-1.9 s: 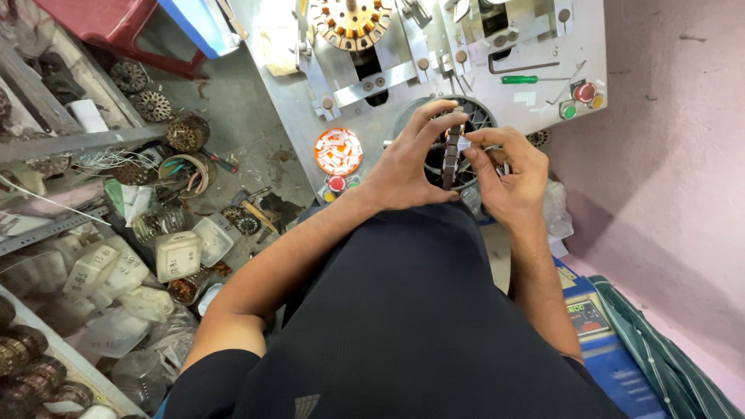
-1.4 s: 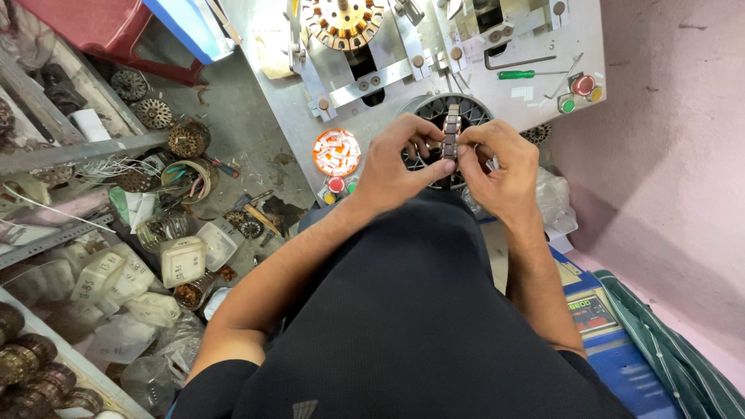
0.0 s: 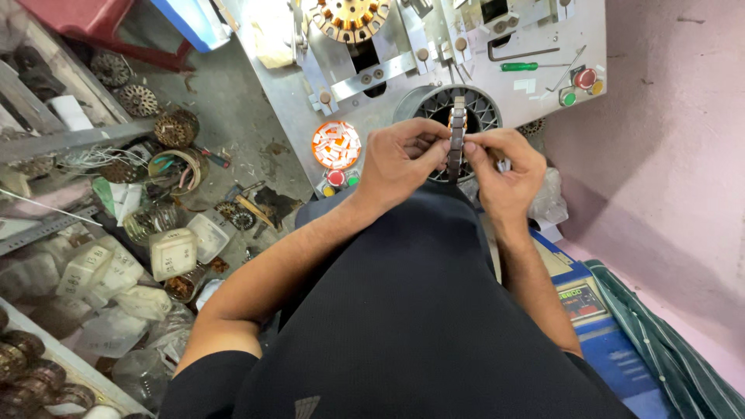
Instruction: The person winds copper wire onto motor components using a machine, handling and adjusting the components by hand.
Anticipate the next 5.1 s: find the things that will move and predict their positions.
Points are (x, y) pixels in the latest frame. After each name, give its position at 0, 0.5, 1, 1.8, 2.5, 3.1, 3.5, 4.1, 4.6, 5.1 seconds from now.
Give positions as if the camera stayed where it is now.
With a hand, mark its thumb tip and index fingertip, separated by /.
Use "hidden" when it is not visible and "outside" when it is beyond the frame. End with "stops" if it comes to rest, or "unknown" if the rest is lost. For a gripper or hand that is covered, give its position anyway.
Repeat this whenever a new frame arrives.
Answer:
copper-wound stator with steel shaft: (456, 139) (453, 141) (453, 113) (453, 113) (453, 113) (450, 137) stops
bunch of white insulation papers: (504, 165) (507, 160) (498, 176) (503, 180) (507, 178) (500, 148) (506, 150) (514, 153) (509, 147) (504, 152)
small white insulation paper: hidden hidden hidden (456, 167) (464, 154) (461, 124) (455, 129) (460, 138) (456, 140) hidden
left hand: (445, 143)/(449, 133) (444, 149)/(442, 141) (472, 181)/(471, 170) (448, 159)/(450, 153) (452, 163)/(454, 154) (467, 178)/(456, 92) (466, 188)/(457, 101) (448, 149)/(446, 137) (445, 140)/(445, 140) (440, 143)/(442, 139)
right hand: (466, 145)/(471, 138) (465, 146)/(469, 141) (537, 122)/(484, 120) (465, 161)/(473, 155) (466, 159)/(472, 154) (469, 130)/(471, 115) (461, 141)/(464, 131) (469, 145)/(474, 135) (468, 142)/(471, 135) (463, 145)/(466, 138)

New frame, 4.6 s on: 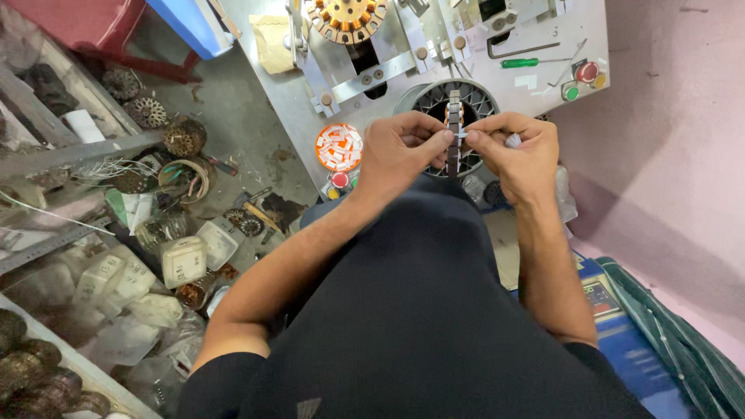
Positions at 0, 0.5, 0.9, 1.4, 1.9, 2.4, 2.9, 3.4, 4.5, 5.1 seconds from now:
copper-wound stator with steel shaft: (454, 130) (453, 135) (452, 135) (454, 134) (453, 126) (457, 119) (461, 119) (452, 121) (481, 106) (481, 106)
bunch of white insulation papers: (512, 141) (507, 146) (504, 148) (502, 148) (504, 159) (475, 200) hidden hidden (465, 172) (446, 197)
small white insulation paper: hidden hidden hidden hidden hidden hidden hidden hidden (448, 176) (373, 174)
left hand: (447, 135)/(447, 135) (442, 139)/(444, 135) (441, 140)/(442, 137) (443, 142)/(441, 139) (441, 148)/(441, 122) (460, 195)/(467, 185) (454, 123)/(469, 86) (447, 130)/(459, 106) (433, 180)/(445, 161) (370, 161)/(385, 168)
right hand: (470, 137)/(474, 130) (466, 140)/(468, 133) (464, 142)/(465, 135) (465, 142)/(467, 139) (530, 113)/(476, 127) (503, 149)/(456, 171) (498, 123)/(487, 124) (472, 132)/(467, 122) (488, 119)/(461, 130) (422, 167)/(426, 162)

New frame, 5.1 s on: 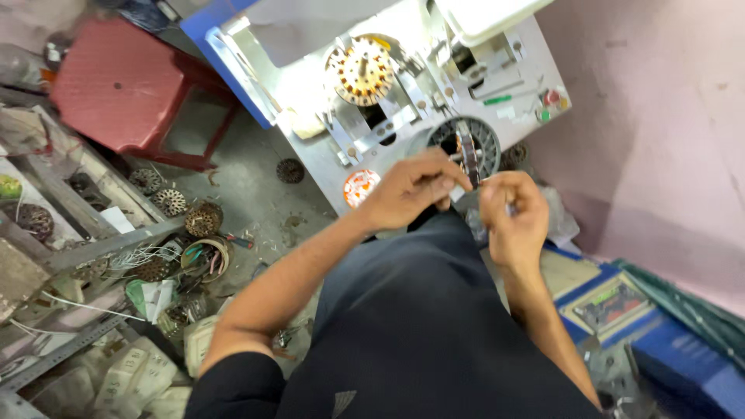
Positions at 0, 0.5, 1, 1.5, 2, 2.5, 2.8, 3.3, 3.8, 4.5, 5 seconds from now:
copper-wound stator with steel shaft: (468, 154) (468, 154) (468, 154) (468, 154) (492, 157) (499, 159) (492, 153) (497, 160) (498, 165) (503, 159) (506, 155)
bunch of white insulation papers: (511, 208) (531, 193) (551, 178) (571, 163) (562, 162) (554, 162) (550, 161) (552, 166) (544, 160) (552, 160) (554, 168)
small white insulation paper: (456, 192) (533, 167) (583, 141) (539, 143) (512, 147) (511, 152) (511, 154) (510, 159) hidden hidden hidden
left hand: (454, 182)/(465, 186) (528, 173)/(524, 166) (577, 148)/(582, 139) (532, 162)/(542, 136) (521, 187)/(517, 116) (521, 180)/(520, 122) (507, 164)/(492, 141) (498, 161)/(497, 156) (498, 164)/(498, 158) (497, 159)/(497, 156) (497, 158)/(499, 142)
right hand: (486, 187)/(487, 183) (536, 164)/(542, 157) (583, 147)/(586, 141) (542, 150)/(547, 134) (521, 148)/(518, 136) (523, 149)/(523, 140) (518, 161)/(518, 139) (518, 159)/(518, 154) (514, 164)/(516, 157) (514, 159)/(516, 155) (540, 137)/(523, 141)

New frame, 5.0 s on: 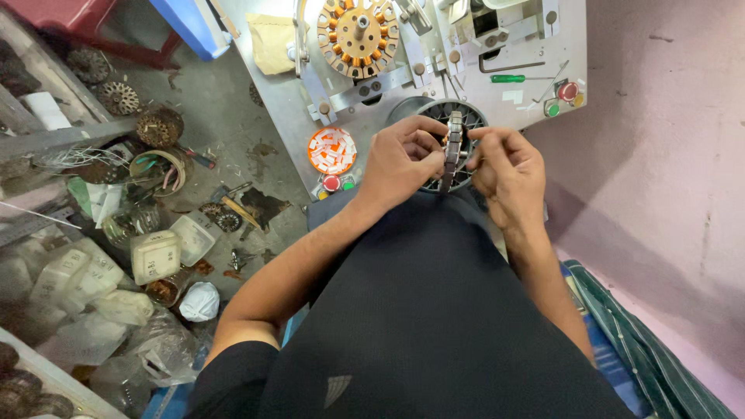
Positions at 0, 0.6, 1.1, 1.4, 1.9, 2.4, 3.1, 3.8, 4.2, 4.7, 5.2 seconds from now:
copper-wound stator with steel shaft: (453, 149) (453, 126) (453, 126) (453, 126) (453, 126) (451, 148) (457, 136) (453, 144) (451, 146) (455, 124) (455, 124)
bunch of white insulation papers: (499, 173) (497, 187) hidden hidden hidden (498, 169) hidden hidden (498, 162) (487, 181) (488, 195)
small white insulation paper: hidden (484, 186) (474, 167) (472, 169) (463, 153) (460, 137) hidden hidden hidden hidden hidden
left hand: (442, 152)/(448, 133) (473, 186)/(470, 177) (465, 174)/(464, 165) (464, 179)/(464, 168) (458, 167)/(464, 154) (460, 191)/(458, 109) (448, 156)/(448, 115) (442, 149)/(446, 141) (440, 151)/(441, 139) (484, 185)/(484, 172) (478, 198)/(494, 189)
right hand: (492, 135)/(476, 134) (519, 146)/(482, 150) (482, 165)/(489, 157) (478, 169)/(483, 163) (470, 159)/(472, 146) (468, 146)/(468, 134) (467, 142)/(470, 134) (459, 151)/(464, 141) (461, 153)/(465, 147) (533, 131)/(473, 135) (510, 140)/(478, 160)

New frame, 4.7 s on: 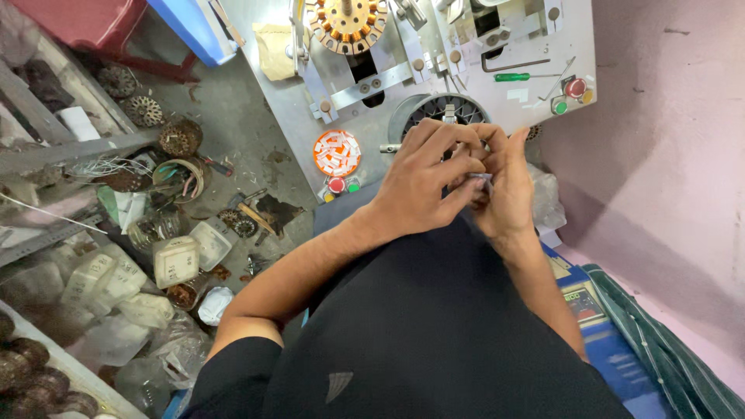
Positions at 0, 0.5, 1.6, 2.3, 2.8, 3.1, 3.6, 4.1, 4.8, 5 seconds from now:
copper-wound stator with steel shaft: (449, 119) (449, 119) (449, 119) (449, 119) (451, 143) (449, 145) (448, 156) (450, 148) stops
small white insulation paper: hidden hidden (452, 160) (470, 163) (464, 138) (458, 131) (457, 143) (457, 155) hidden hidden
left hand: (478, 183)/(477, 171) (473, 197)/(487, 187) (449, 149)/(447, 141) (462, 170)/(460, 161) (456, 163)/(452, 119) (462, 180)/(457, 103) (465, 194)/(457, 121) (441, 162)/(437, 145) (440, 157)/(443, 151) (444, 157)/(445, 150)
right hand: (530, 131)/(470, 136) (507, 141)/(476, 161) (490, 158)/(483, 167) (475, 166)/(481, 162) (471, 146)/(475, 131) (464, 134)/(468, 124) (465, 161)/(464, 153) stops

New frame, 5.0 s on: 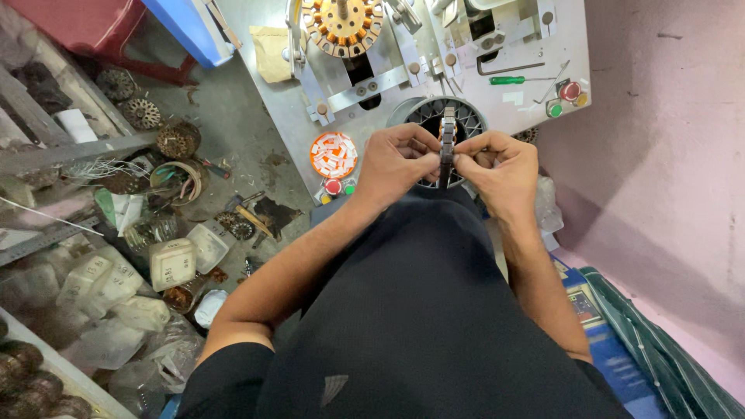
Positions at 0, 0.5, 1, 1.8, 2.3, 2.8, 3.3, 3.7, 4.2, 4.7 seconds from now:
copper-wound stator with steel shaft: (447, 145) (446, 128) (446, 128) (446, 128) (446, 128) (446, 128) (446, 149) (450, 145) stops
bunch of white insulation papers: hidden (481, 193) hidden hidden hidden hidden hidden (480, 160) hidden hidden
small white insulation paper: hidden hidden hidden (468, 171) (463, 173) (464, 146) (453, 138) (455, 143) (458, 147) hidden
left hand: (438, 156)/(440, 149) (469, 192)/(472, 178) (470, 212)/(475, 201) (454, 175)/(454, 167) (452, 181)/(452, 173) (455, 163)/(461, 143) (453, 189)/(452, 111) (458, 187)/(455, 110) (440, 151)/(442, 142) (440, 150)/(443, 139)
right hand: (459, 156)/(460, 150) (525, 145)/(477, 128) (511, 150)/(461, 139) (475, 170)/(479, 166) (471, 176)/(475, 174) (470, 152)/(474, 139) (463, 145)/(459, 135) (465, 141)/(468, 133) (464, 153)/(469, 144) (461, 154)/(465, 146)

